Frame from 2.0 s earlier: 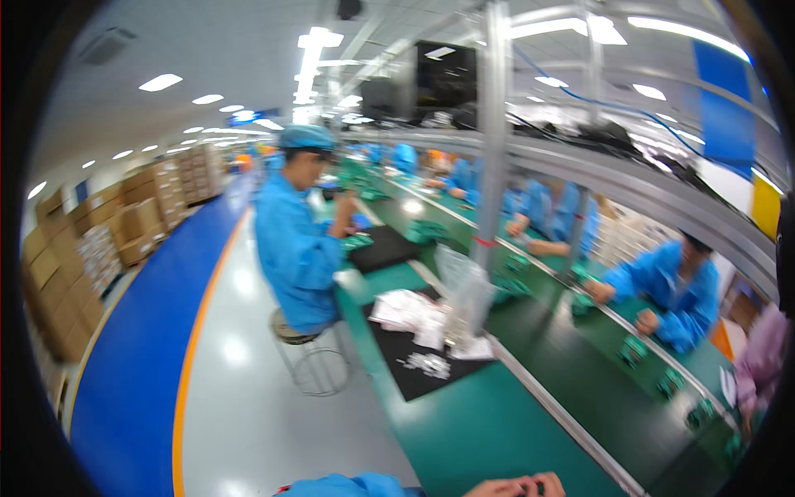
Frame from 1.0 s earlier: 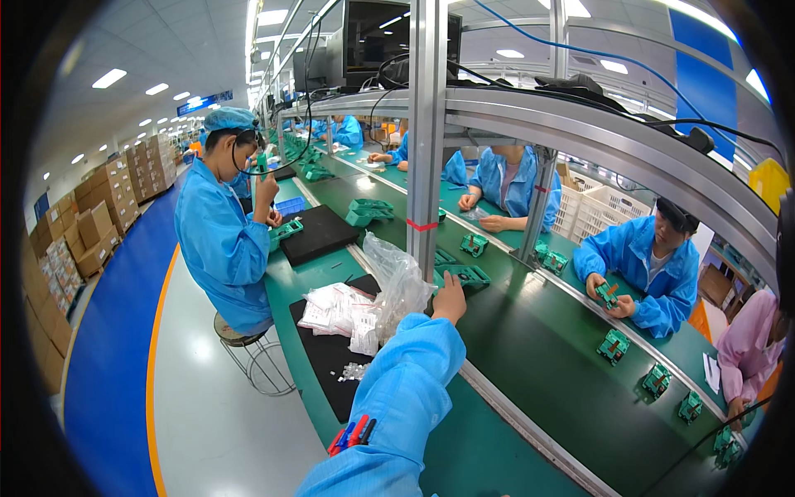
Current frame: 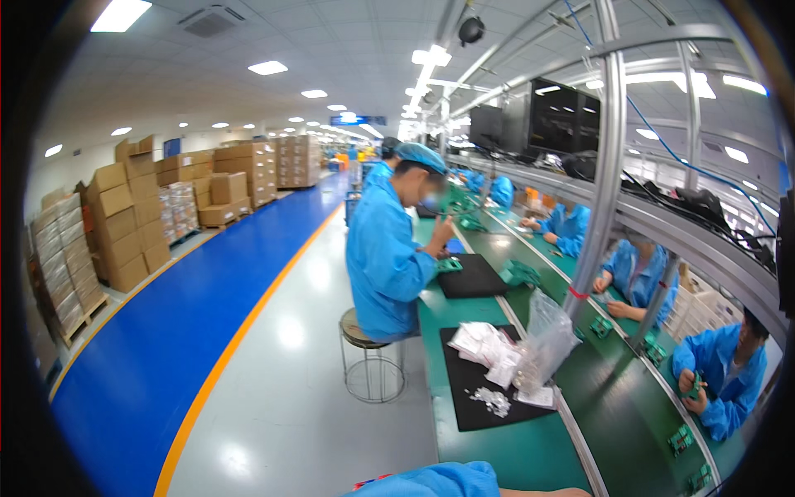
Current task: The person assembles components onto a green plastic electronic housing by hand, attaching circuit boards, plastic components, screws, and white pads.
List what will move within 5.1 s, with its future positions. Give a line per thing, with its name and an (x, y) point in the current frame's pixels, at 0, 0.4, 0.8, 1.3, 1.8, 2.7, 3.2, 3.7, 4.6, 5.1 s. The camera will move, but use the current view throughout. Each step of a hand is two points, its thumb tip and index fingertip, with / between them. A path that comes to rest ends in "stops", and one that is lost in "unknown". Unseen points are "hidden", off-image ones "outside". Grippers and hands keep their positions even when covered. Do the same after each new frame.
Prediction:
green plastic housing: (610, 405) (624, 468) (622, 459) (600, 474) (609, 469) hidden hidden hidden hidden hidden
left hand: outside outside outside outside outside (554, 495)/(568, 478) (516, 483)/(529, 468) (476, 401)/(477, 392) (508, 419)/(506, 417) outside

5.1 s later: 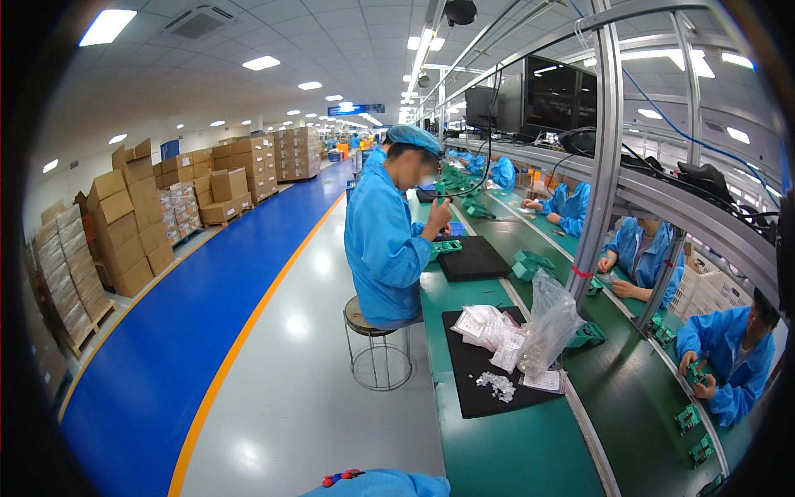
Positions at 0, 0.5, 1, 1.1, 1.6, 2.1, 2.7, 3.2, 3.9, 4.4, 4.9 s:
green plastic housing: (586, 335) (586, 335) (586, 335) (586, 335) (590, 337) (623, 389) (612, 454) outside outside stops
left hand: outside outside outside outside (582, 378)/(587, 360) (596, 383)/(605, 382) outside outside outside outside outside

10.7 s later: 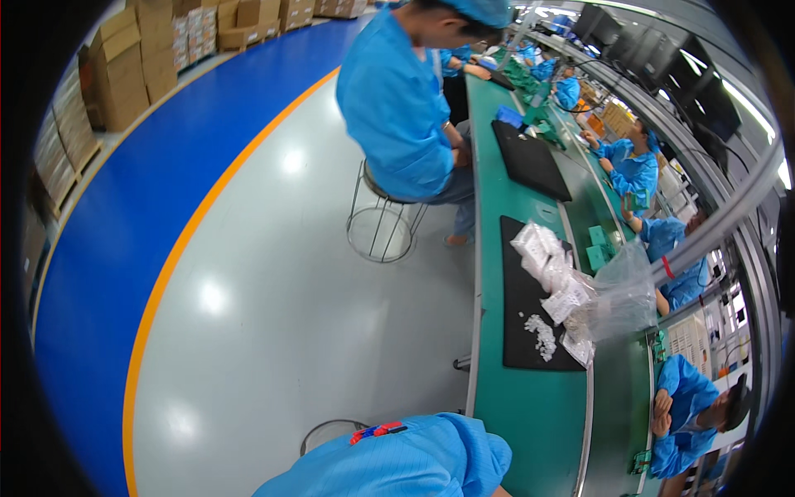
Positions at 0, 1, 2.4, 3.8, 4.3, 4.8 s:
left hand: outside outside (504, 426)/(529, 417) (495, 301)/(497, 295) (493, 300)/(493, 301) (569, 451)/(576, 446)
right hand: outside (521, 454)/(527, 449) (491, 442)/(495, 436) (538, 438)/(540, 436) (533, 436)/(535, 434) (572, 455)/(574, 449)

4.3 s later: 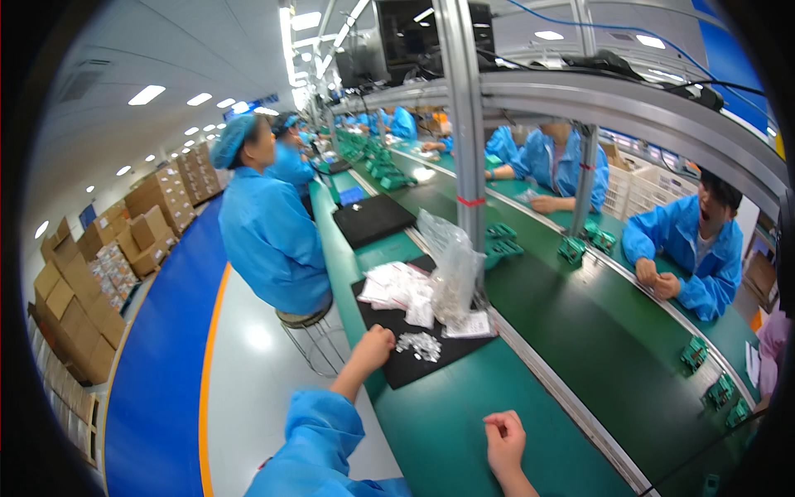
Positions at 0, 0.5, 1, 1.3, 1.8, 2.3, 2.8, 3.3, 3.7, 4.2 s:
green plastic housing: (501, 251) (501, 251) (501, 251) (501, 251) (501, 251) (501, 251) (508, 261) (526, 270) (562, 411) hidden
left hand: (391, 345)/(392, 345) (547, 413)/(551, 404) (548, 410)/(549, 407) (552, 412)/(552, 412) (555, 405)/(555, 412) (556, 412)/(551, 418) (521, 280)/(517, 268) (540, 284)/(543, 280) (585, 430)/(591, 412) outside
right hand: (491, 425)/(489, 423) (553, 414)/(553, 407) (553, 412)/(555, 412) (559, 413)/(559, 415) (557, 411)/(558, 411) (557, 416)/(562, 412) (568, 408)/(571, 407) (570, 405)/(572, 408) (627, 434)/(618, 421) (601, 431)/(593, 431)

